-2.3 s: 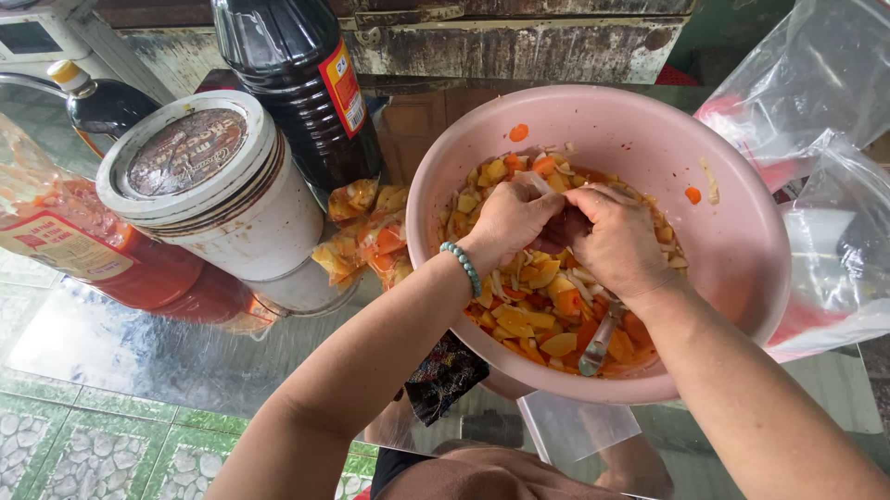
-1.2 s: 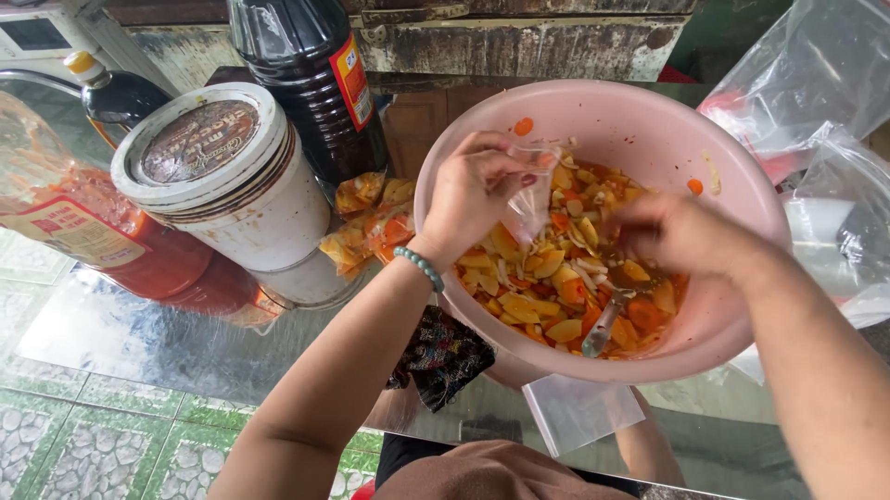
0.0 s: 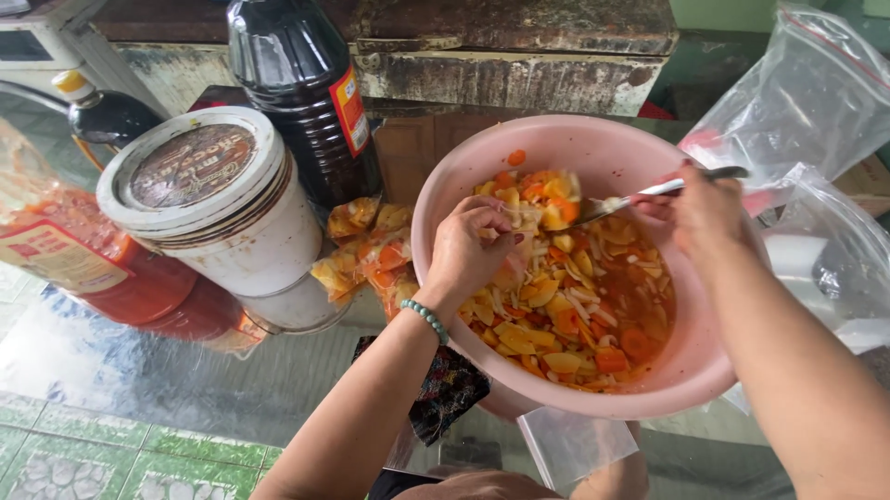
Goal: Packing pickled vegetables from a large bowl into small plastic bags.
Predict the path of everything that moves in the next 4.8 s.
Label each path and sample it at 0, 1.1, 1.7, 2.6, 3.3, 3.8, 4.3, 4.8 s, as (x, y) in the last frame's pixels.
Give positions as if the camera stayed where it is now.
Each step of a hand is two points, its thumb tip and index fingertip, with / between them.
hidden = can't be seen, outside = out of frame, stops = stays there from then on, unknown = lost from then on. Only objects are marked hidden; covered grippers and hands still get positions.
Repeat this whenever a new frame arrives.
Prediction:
small clear zip bag: (515, 253) (509, 256) (512, 261) (507, 277) (530, 280) (524, 285) (523, 288) (533, 299)
metal serving spoon: (629, 201) (606, 247) (599, 252) (646, 225) (661, 238) (659, 265) (692, 319) (713, 324)
left hand: (517, 239)/(506, 234) (508, 234)/(509, 230) (500, 246)/(499, 238) (492, 265)/(503, 255) (524, 264)/(529, 259) (511, 281)/(513, 272) (506, 291)/(510, 280) (523, 298)/(529, 285)
right hand: (686, 160)/(667, 179) (664, 252)/(658, 244) (653, 269)/(650, 257) (702, 182)/(688, 201) (737, 233)/(716, 242) (734, 266)/(718, 272) (807, 294)/(795, 296) (574, 310)/(550, 280)

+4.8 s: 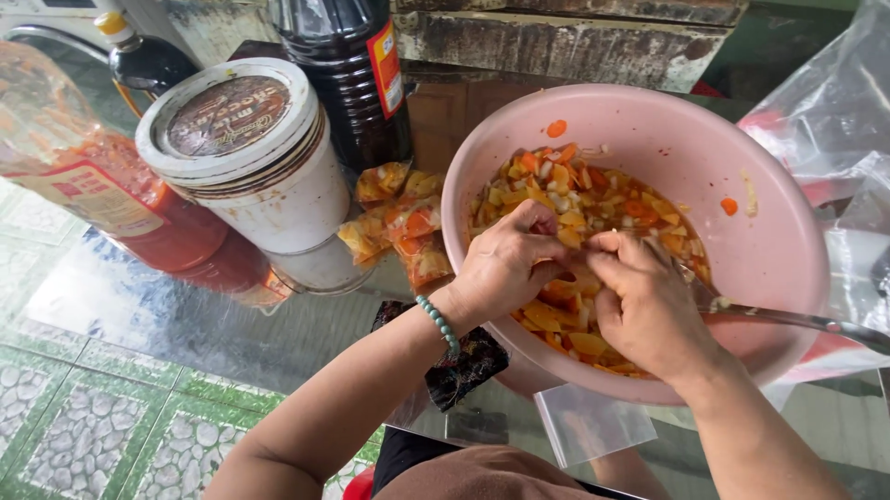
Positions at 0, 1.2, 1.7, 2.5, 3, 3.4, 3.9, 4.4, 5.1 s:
small clear zip bag: (567, 275) (576, 283) (583, 283) (613, 289) (603, 291) (597, 298) (581, 301) (585, 284) (617, 281)
pale vegetable strip: hidden (632, 261) (750, 283) hidden hidden hidden hidden hidden hidden
left hand: (558, 273)/(565, 260) (559, 263)/(558, 254) (558, 268)/(563, 255) (590, 284)/(596, 275) (581, 269)/(607, 222) (578, 281)/(588, 270) (586, 272)/(580, 269) (570, 245)/(567, 245) (592, 244)/(586, 247)
right hand: (610, 290)/(587, 257) (670, 263)/(662, 250) (806, 278)/(805, 258) (637, 294)/(635, 267) (644, 287)/(659, 258) (625, 285)/(626, 257) (599, 279)/(604, 249) (616, 280)/(621, 253) (657, 269)/(692, 257)

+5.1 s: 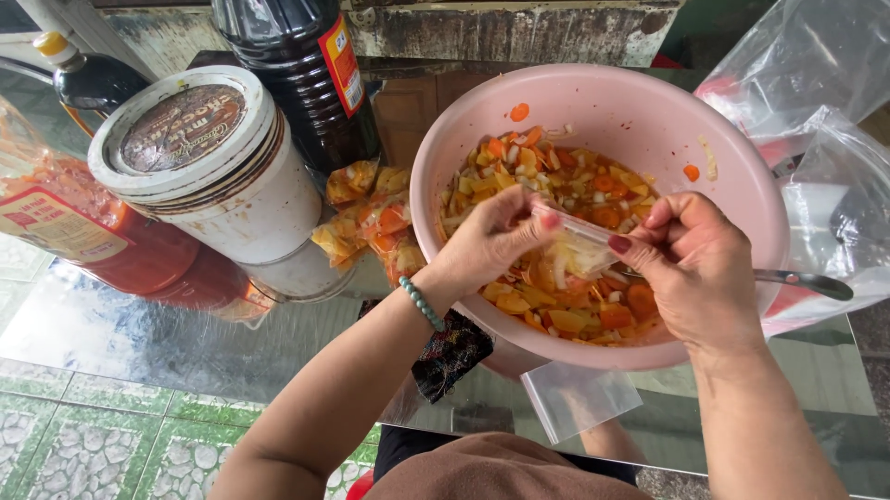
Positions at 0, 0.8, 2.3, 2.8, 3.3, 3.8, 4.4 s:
small clear zip bag: (573, 254) (581, 279) (389, 188) stops
small clear zip bag: (581, 397) (581, 397) (581, 397) (589, 392) (480, 412) (529, 202) (542, 166)
left hand: (552, 221)/(549, 225) (547, 221)/(561, 228) (534, 404)/(533, 387) (558, 400)/(554, 363) (453, 405)/(438, 387) (492, 184)/(482, 173) (529, 151)/(529, 149)
right hand: (616, 240)/(648, 224) (652, 240)/(686, 221) (560, 219)/(556, 212) (576, 226)/(570, 218) (703, 253)/(719, 238) (600, 172)/(584, 150) (586, 155)/(592, 141)

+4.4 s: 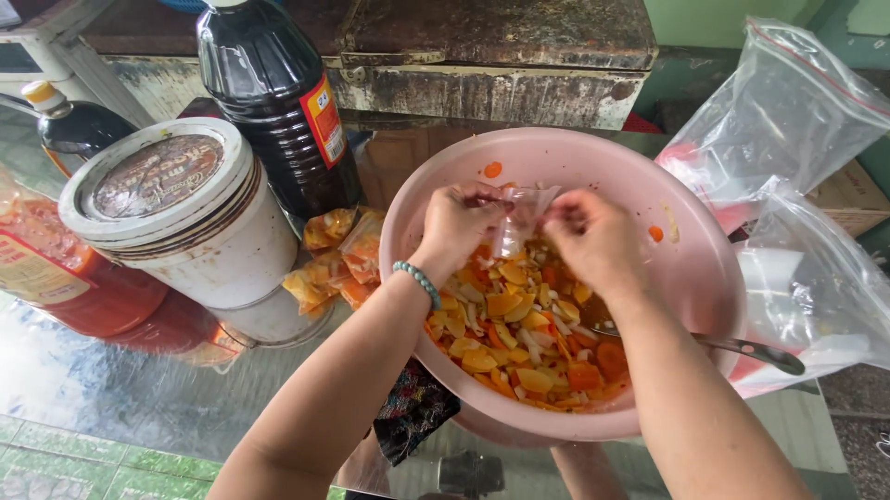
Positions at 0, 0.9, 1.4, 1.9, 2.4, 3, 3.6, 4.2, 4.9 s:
small clear zip bag: (516, 219) (532, 221) (533, 216) (545, 205) (519, 213) (527, 229) (522, 235) (508, 215) (522, 225)
metal serving spoon: (706, 340) (706, 340) (706, 340) (706, 340) (706, 340) (706, 340) (706, 340) (643, 257) (641, 281)
left hand: (505, 204)/(505, 201) (516, 204)/(520, 210) (518, 207)/(523, 206) (532, 218)/(537, 214) (527, 228)/(531, 233) (524, 236)/(510, 245) (529, 242)/(526, 234) (509, 215)/(499, 207) (521, 227)/(509, 220)
right hand: (558, 210)/(564, 197) (539, 225)/(535, 203) (548, 222)/(541, 204) (547, 228)/(538, 210) (539, 238)/(535, 215) (554, 242)/(542, 218) (611, 241)/(633, 202) (674, 234)/(668, 241) (684, 255)/(670, 269)

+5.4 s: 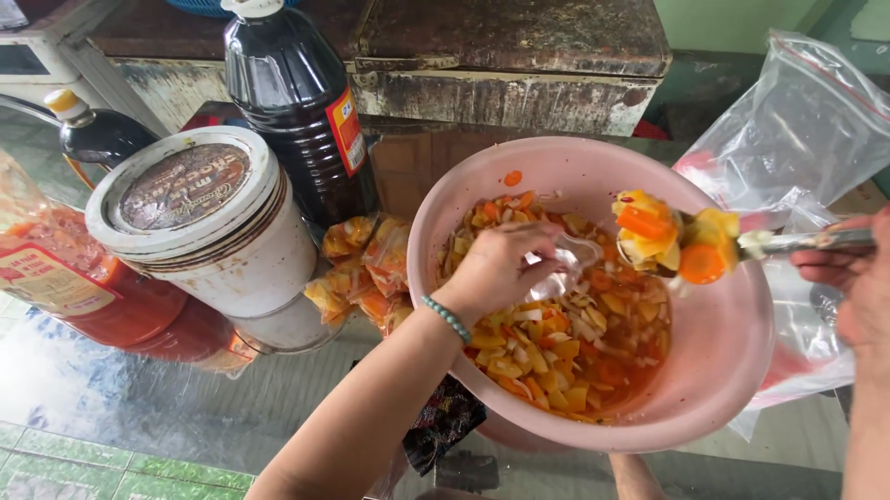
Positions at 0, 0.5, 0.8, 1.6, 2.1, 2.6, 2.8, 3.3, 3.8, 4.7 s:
small clear zip bag: (563, 267) (556, 298) (541, 304) (533, 302) (535, 298) (532, 307) (532, 310) (545, 304) (541, 304) (530, 313)
metal serving spoon: (758, 244) (720, 226) (694, 236) (666, 276) (694, 280) (683, 251) (676, 262) (713, 337) (710, 357) (710, 357)
left hand: (553, 265)/(548, 254) (565, 272)/(559, 261) (550, 272)/(543, 262) (521, 304)/(518, 291) (523, 298)/(525, 291) (525, 295)/(527, 286) (516, 303)/(518, 294) (525, 315)/(527, 304) (523, 320)/(528, 310) (517, 303)/(530, 287)
right hand: (884, 228)/(833, 248) (803, 193)/(762, 234) (769, 212)/(743, 239) (665, 263)/(667, 299) (786, 244)/(751, 270) (785, 265)/(735, 278) (752, 261)/(718, 280) (727, 321)/(740, 302) (568, 317)/(566, 267) (564, 321)/(554, 311)

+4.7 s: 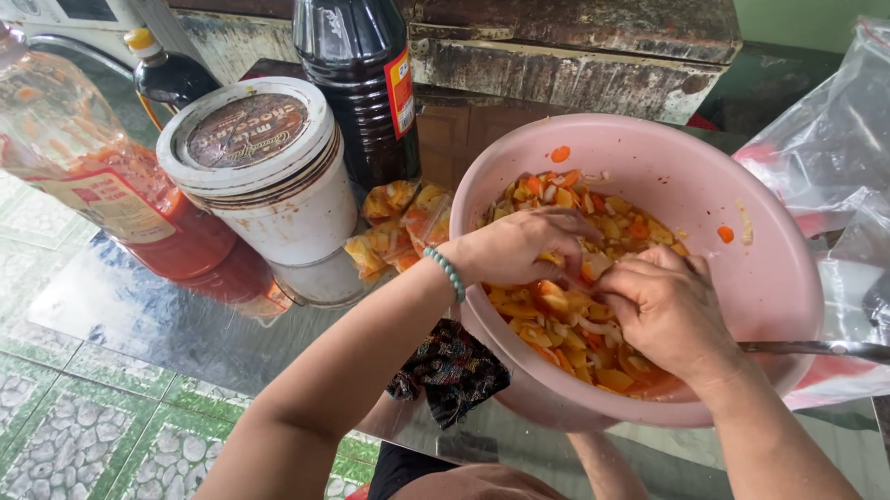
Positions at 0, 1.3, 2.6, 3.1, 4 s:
small clear zip bag: (573, 289) (580, 325) (600, 339) (599, 334) (591, 330)
left hand: (560, 277)/(576, 262) (580, 313)/(584, 302) (592, 324)/(599, 316) (585, 321)/(598, 310) (580, 304)/(585, 297)
right hand: (607, 300)/(598, 290) (607, 341)/(600, 314) (627, 330)/(641, 296) (627, 332)/(622, 300) (624, 315)/(623, 291)

